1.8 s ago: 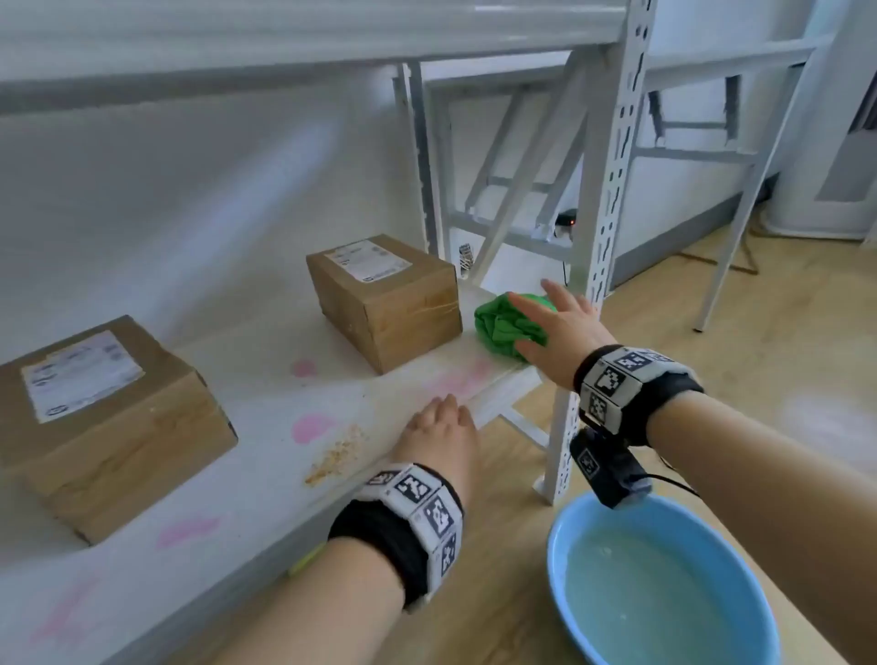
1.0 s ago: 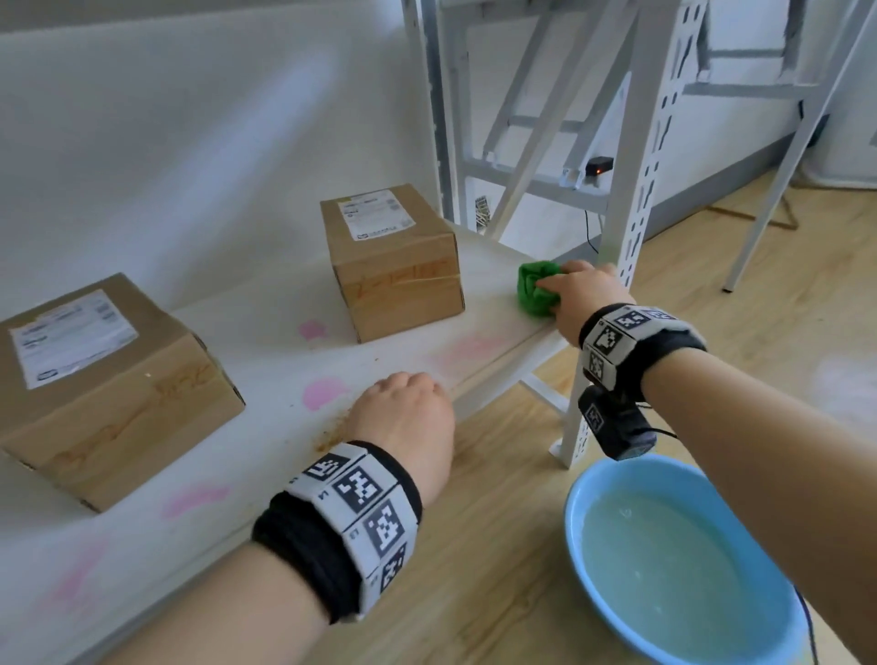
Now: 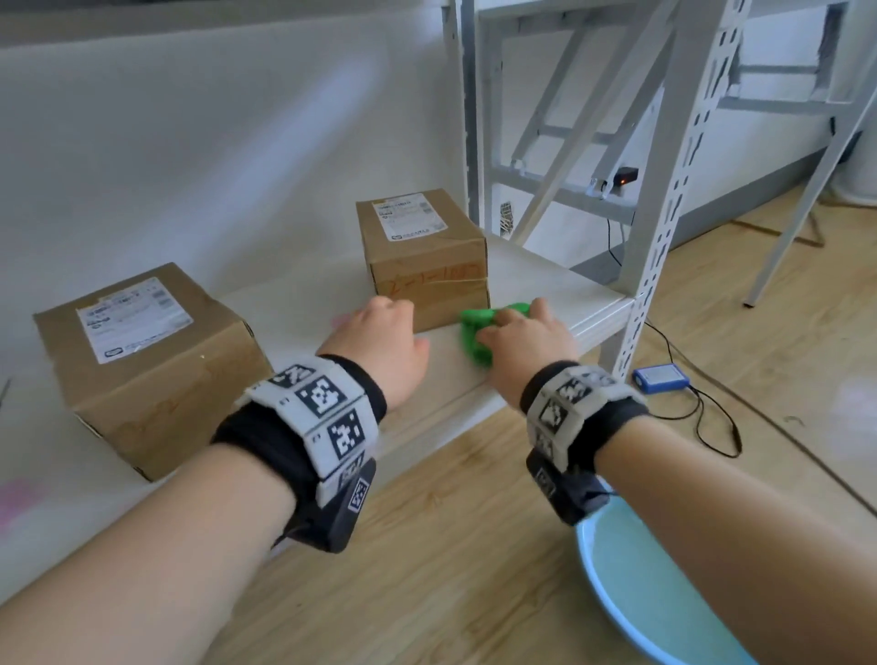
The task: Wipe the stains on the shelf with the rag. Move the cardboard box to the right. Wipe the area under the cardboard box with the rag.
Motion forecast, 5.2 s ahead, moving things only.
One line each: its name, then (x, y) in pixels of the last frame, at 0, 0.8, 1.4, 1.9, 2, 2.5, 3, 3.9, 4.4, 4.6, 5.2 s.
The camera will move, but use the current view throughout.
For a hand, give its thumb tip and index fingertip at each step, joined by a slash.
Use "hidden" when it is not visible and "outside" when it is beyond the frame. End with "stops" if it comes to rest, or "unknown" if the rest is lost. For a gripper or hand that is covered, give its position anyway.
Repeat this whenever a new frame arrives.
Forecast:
green rag: (482, 333) (485, 356) (485, 356) (413, 359) (407, 370) (373, 389) (365, 408) (299, 462) (295, 476) (428, 387) (316, 449)
cardboard box with white label: (425, 256) (472, 225) (517, 237) stops
left hand: (424, 326)/(408, 302) (466, 245)/(454, 223) (461, 252)/(463, 236) (335, 428)/(310, 464) (329, 452)/(303, 481) (319, 466)/(321, 458) (293, 486)/(279, 475) (253, 510)/(265, 505) (257, 511)/(262, 510) (247, 508)/(260, 511) (163, 446)/(129, 357)
right hand: (491, 353)/(476, 343) (519, 215)/(537, 191) (488, 307)/(482, 277) (438, 374)/(410, 356) (435, 378)/(408, 359) (407, 395)/(374, 379) (405, 406)/(369, 393) (348, 468)/(303, 450) (344, 492)/(301, 465) (461, 414)/(434, 391) (344, 476)/(325, 454)

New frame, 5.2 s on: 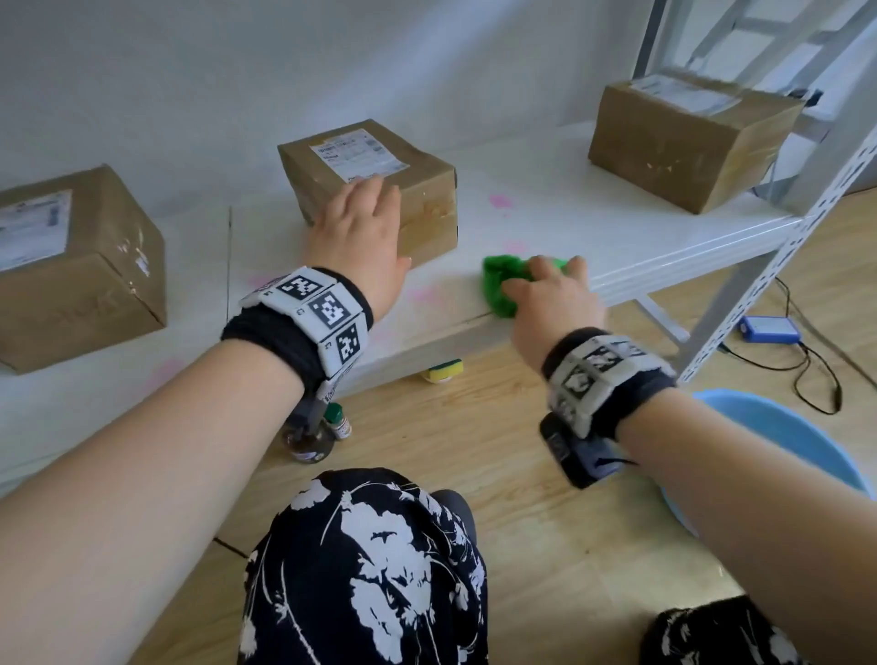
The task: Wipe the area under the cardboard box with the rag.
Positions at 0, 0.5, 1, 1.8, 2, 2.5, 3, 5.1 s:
green rag: (508, 281) (484, 263) (491, 259) (412, 286) (383, 328) (445, 326) (487, 310) (527, 187)
left hand: (407, 251)/(388, 177) (368, 242)/(367, 180) (349, 229)/(352, 208) (358, 237)/(357, 181) (353, 239)/(358, 182) (410, 279)/(426, 234) (456, 287)/(448, 278) (421, 213)/(418, 156)
right hand: (527, 306)/(504, 292) (499, 278)/(491, 277) (512, 279)/(493, 270) (423, 311)/(416, 296) (418, 337)/(375, 324) (465, 358)/(442, 327) (512, 333)/(480, 313) (544, 190)/(533, 180)

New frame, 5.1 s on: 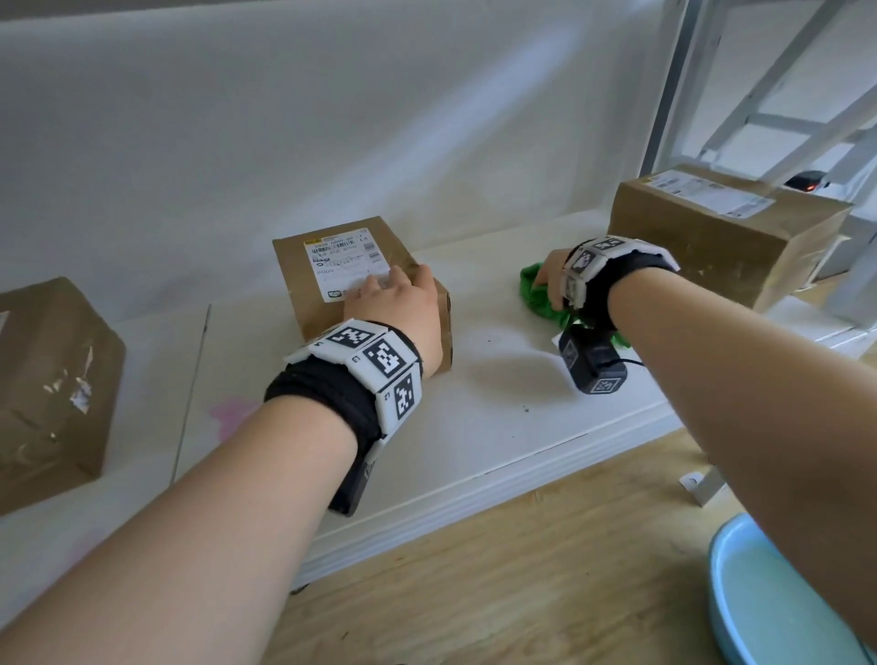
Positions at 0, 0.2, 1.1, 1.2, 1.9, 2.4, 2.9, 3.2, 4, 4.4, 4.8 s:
green rag: (540, 292) (485, 332) (509, 365) (489, 396) (446, 466) (449, 468) (441, 496) (613, 432) (393, 523) (411, 460) (399, 533)
cardboard box with white label and orange writing: (359, 284) (359, 284) (359, 284) (359, 284) (359, 284) (359, 284) (359, 284) (359, 284) (359, 284) (359, 284) (375, 303)
left hand: (418, 333)/(416, 267) (414, 333)/(416, 265) (397, 335)/(416, 268) (395, 335)/(418, 266) (400, 332)/(412, 261) (412, 322)/(410, 257) (423, 366)/(423, 309) (414, 417)/(423, 374) (353, 466)/(373, 420) (260, 471)/(283, 422) (302, 379)/(278, 306)
right hand: (560, 297)/(546, 282) (511, 338)/(476, 325) (535, 368)/(498, 368) (520, 396)/(478, 395) (501, 485)/(433, 467) (493, 554)/(449, 517) (466, 527)/(428, 477) (647, 465)/(597, 414) (405, 551)/(388, 515) (432, 481)/(428, 463) (399, 365)/(429, 314)

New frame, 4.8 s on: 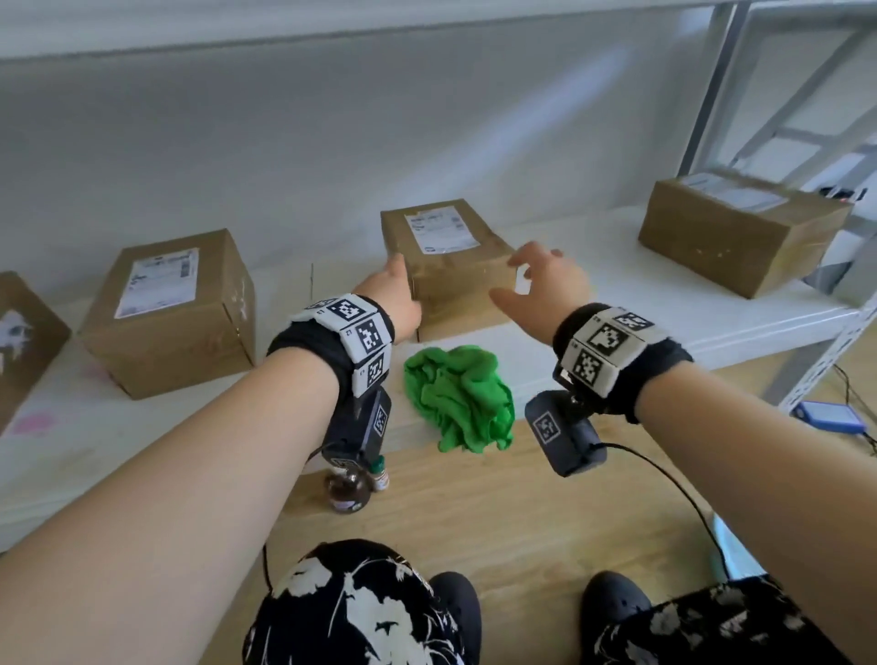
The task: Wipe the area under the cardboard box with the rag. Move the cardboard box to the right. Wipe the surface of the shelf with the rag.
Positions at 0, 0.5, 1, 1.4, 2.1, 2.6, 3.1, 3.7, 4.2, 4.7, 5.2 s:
green rag: (460, 395) (460, 395) (460, 395) (460, 395) (431, 355) (381, 359) (328, 370) (311, 400) (336, 403) (318, 410) (265, 402)
cardboard box with white label and orange writing: (449, 265) (532, 249) (620, 245) (606, 246) stops
left hand: (416, 297)/(398, 249) (524, 252)/(518, 226) (640, 267)/(631, 246) (570, 269)/(563, 239) (315, 369)/(329, 342) (269, 434)/(285, 437) (236, 448)/(265, 446) (236, 457)/(273, 439) (231, 470)/(262, 431) (183, 488)/(196, 493) (139, 489)/(162, 485)
right hand: (486, 288)/(505, 260) (592, 250)/(586, 214) (692, 272)/(701, 226) (581, 314)/(572, 277) (434, 366)/(428, 353) (387, 382)/(384, 369) (335, 382)/(330, 370) (332, 430)/(312, 409) (343, 441)/(335, 416) (343, 437)/(325, 416) (291, 421)/(276, 407)

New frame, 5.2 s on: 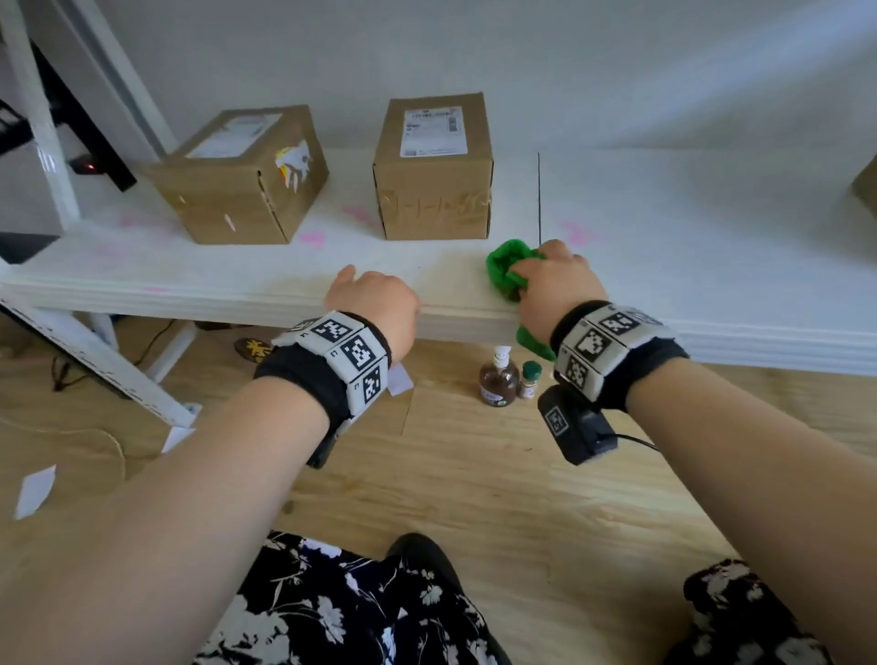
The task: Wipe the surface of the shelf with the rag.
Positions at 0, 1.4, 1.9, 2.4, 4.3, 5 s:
green rag: (511, 269) (492, 308) (631, 234) (559, 237) (806, 153) (710, 147)
left hand: (403, 310)/(409, 315) (446, 311)/(439, 328) (538, 249)/(511, 266) (540, 287)/(515, 257) (675, 227)/(624, 207) (662, 229)/(612, 210)
right hand: (535, 293)/(514, 278) (525, 329)/(492, 316) (641, 244)/(630, 242) (573, 247)/(544, 243) (777, 207)/(743, 160) unknown

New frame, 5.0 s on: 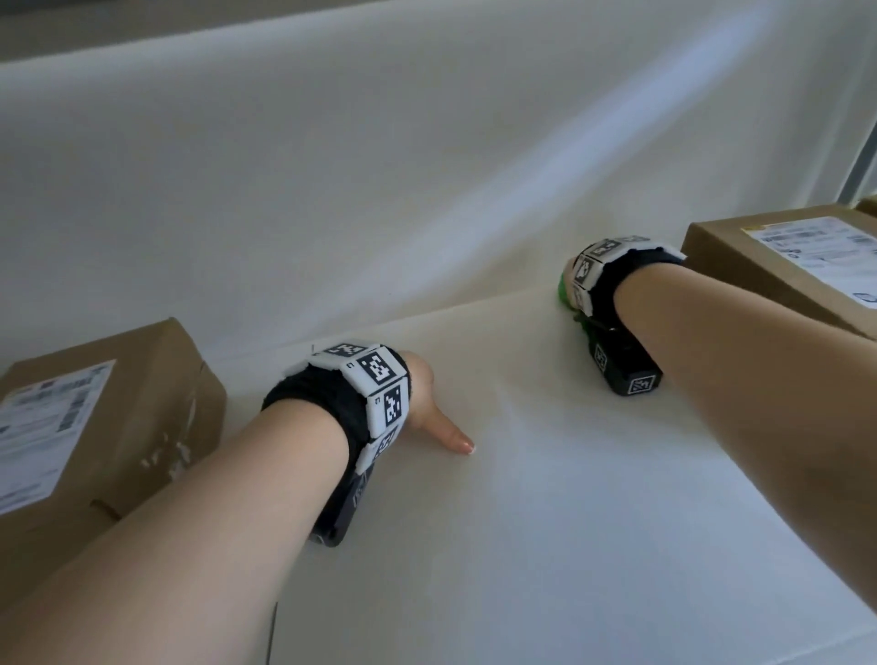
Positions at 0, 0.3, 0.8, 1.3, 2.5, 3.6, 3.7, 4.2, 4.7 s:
green rag: (490, 322) (457, 321) (412, 319) (430, 354) (610, 468) outside outside outside outside
left hand: (474, 445)/(413, 414) (472, 434)/(412, 388) (465, 440)/(416, 386) (412, 440)/(386, 416) (452, 655)/(416, 611) (655, 605)/(643, 638) (654, 615)/(645, 658) (645, 616)/(641, 637) (623, 618)/(628, 558)

